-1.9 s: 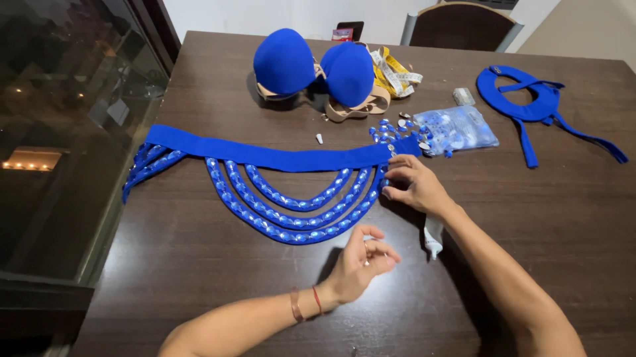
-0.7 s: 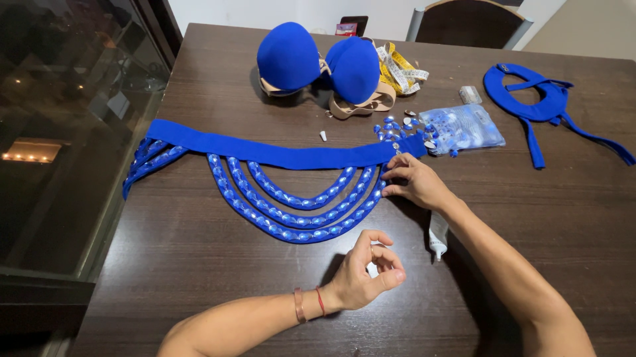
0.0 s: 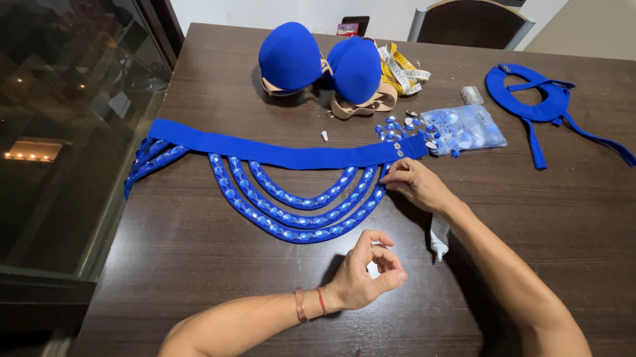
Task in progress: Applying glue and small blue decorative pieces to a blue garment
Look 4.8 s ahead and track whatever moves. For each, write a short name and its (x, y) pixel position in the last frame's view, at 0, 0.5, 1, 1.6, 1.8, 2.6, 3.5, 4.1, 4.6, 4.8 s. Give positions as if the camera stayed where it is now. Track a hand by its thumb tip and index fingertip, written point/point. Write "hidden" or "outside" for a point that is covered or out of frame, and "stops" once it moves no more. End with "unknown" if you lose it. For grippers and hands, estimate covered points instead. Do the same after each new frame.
glue tube: (439, 234) (439, 234) (439, 234) (439, 234) (439, 234) (439, 234) (439, 234) (483, 210) (471, 259) (469, 262)
blue teardrop rhinestone: hidden hidden hidden hidden hidden (430, 141) (409, 263) (390, 230) (394, 241) (395, 241)
left hand: (403, 276)/(389, 247) (403, 278)/(390, 249) (412, 289)/(397, 262) (407, 289)/(380, 289) (395, 302)/(369, 289) (401, 264)/(388, 247) (405, 268)/(406, 256) (388, 236)/(388, 224) (395, 244)/(398, 233) (393, 244)/(398, 233)
right hand: (389, 186)/(381, 182) (385, 189)/(381, 183) (396, 176)/(395, 169) (462, 127)/(459, 162) (438, 133)/(433, 127) (442, 134)/(432, 130) (423, 241)/(441, 213) (460, 221)/(463, 186) (415, 245)/(428, 242) (415, 247)/(428, 244)

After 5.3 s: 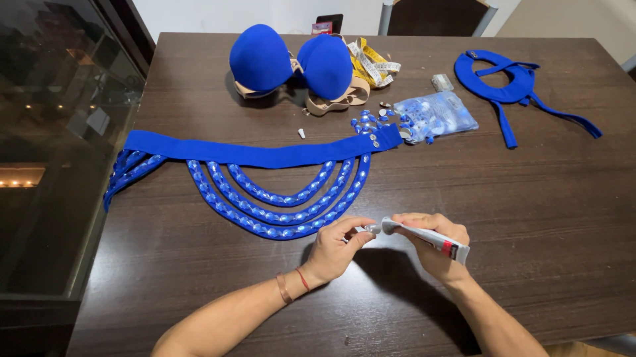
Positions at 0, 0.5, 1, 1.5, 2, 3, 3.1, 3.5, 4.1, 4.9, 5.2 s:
glue tube: (427, 238) (429, 240) (432, 238) (427, 199) (426, 190) stops
blue teardrop rhinestone: (373, 229) (372, 229) (373, 229) (372, 232) (373, 237) (369, 222) (370, 225) (369, 226) (366, 164) stops
left hand: (371, 231)/(374, 221) (372, 233)/(375, 222) (371, 233)/(372, 221) (374, 237)/(371, 226) (374, 238)/(373, 232) (364, 226)/(360, 221) (364, 229)/(359, 229) (367, 228)/(355, 232) (375, 234)/(350, 238) stops
right hand: (396, 229)/(404, 228) (393, 232)/(402, 230) (400, 229)/(408, 227) (413, 208)/(442, 182) (369, 245)/(384, 208) (381, 231)/(379, 209) (376, 229)/(370, 217) (370, 224)/(372, 218) (372, 167)/(367, 161) (367, 168)/(359, 163) (367, 167)/(359, 164)

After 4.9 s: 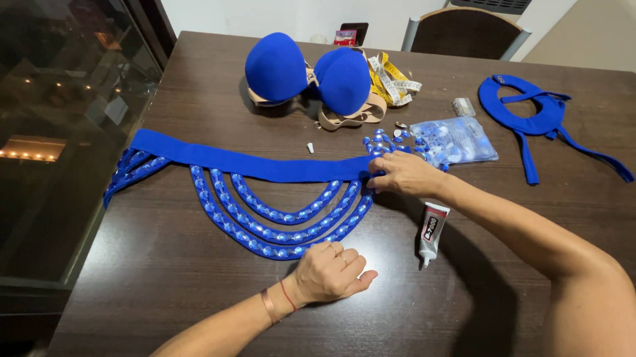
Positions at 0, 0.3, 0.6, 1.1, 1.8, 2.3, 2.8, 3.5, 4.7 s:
blue belt with jeweled loops: (268, 170) (268, 170) (268, 170) (270, 169) (259, 182) (261, 214) stops
blue teardrop rhinestone: (370, 186) (370, 186) (376, 246) stops
left hand: (379, 272)/(352, 271) (379, 273)/(352, 272) (379, 274)/(350, 275) (347, 188)/(347, 169) (346, 198)/(338, 177) (331, 240)/(332, 210) (304, 238)/(300, 220) (303, 240)/(300, 220) (301, 239)/(298, 211)
right hand: (375, 190)/(368, 183) (376, 189)/(367, 184) (389, 183)/(383, 172) (389, 195)/(377, 186) (403, 190)/(412, 170) (420, 232)/(430, 211) (415, 234)/(412, 215) (378, 270)/(373, 255) (427, 236)/(458, 210)

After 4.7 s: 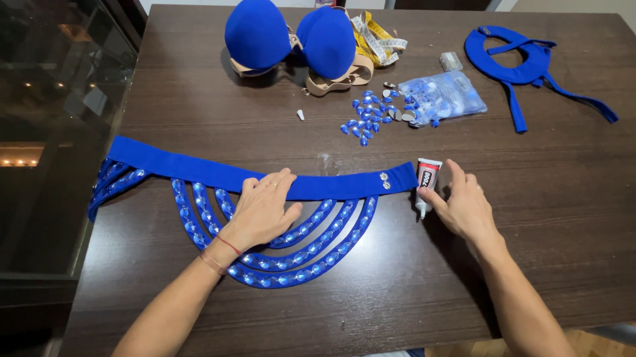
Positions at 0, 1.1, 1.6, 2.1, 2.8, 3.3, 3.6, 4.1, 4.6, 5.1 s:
blue belt with jeweled loops: (255, 183) (255, 183) (255, 182) (326, 184) (338, 187) (330, 182) (329, 183) (339, 171) (360, 156) (316, 156)
glue tube: (426, 183) (437, 178) (411, 174) (507, 169) (523, 167) (514, 169) (512, 168) (529, 166) (541, 177) (491, 177)
left hand: (300, 204)/(294, 179) (277, 183)/(285, 172) (280, 184)/(284, 167) (341, 184)/(340, 173) (347, 185)/(336, 176) (336, 173)/(329, 172) (335, 172)/(323, 178) (346, 158)/(323, 165) (376, 142)/(350, 145) (325, 144)/(303, 138)
right hand: (422, 191)/(450, 163) (428, 185)/(433, 174) (402, 176)/(403, 180) (493, 168)/(488, 168) (507, 162)/(499, 162) (496, 162)/(486, 163) (495, 161)/(488, 162) (515, 158)/(510, 158) (532, 162)/(523, 164) (474, 163)/(476, 170)

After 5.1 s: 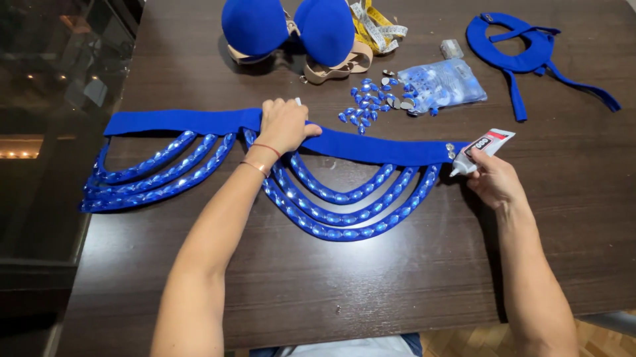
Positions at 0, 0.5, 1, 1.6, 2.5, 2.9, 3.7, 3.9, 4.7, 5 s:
blue belt with jeweled loops: (313, 141) (311, 150) (311, 151) (307, 148) (308, 148) (308, 149) (309, 152) (308, 150) (301, 163) (301, 163)
glue tube: (480, 152) (498, 155) (493, 165) (487, 157) stops
left hand: (323, 130)/(301, 124) (318, 139)/(302, 136) (313, 141)/(302, 136) (286, 127)/(279, 129) (294, 124)/(289, 126) (294, 119)/(275, 137) (276, 136)/(273, 138) (270, 128)/(268, 131) (273, 140)/(269, 145) (273, 141)/(267, 145)
right hand: (471, 150)/(474, 156) (490, 152)/(489, 156) (489, 166)/(487, 166) (490, 172)/(503, 165) (460, 156)/(459, 161) (454, 146)/(460, 150) (455, 142)/(455, 138) (460, 136)/(462, 131) (434, 139)/(439, 127) (391, 106)/(392, 91)

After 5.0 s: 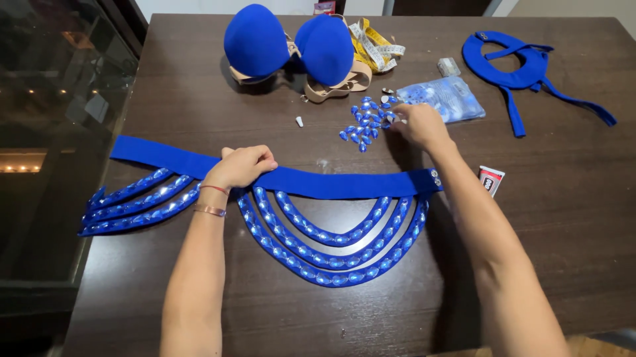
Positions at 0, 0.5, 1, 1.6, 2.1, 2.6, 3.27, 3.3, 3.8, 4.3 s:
blue teardrop rhinestone: hidden (415, 130) (409, 195) (409, 197) (408, 198) (407, 197) (404, 159) (403, 154) (397, 142) (397, 142)
right hand: (392, 125)/(392, 111) (419, 141)/(415, 133) (415, 193)/(410, 185) (412, 198)/(412, 181) (423, 184)/(424, 167) (408, 202)/(412, 189) (405, 160)/(408, 154) (405, 156)/(407, 149) (423, 157)/(426, 152) (428, 212)/(421, 200)

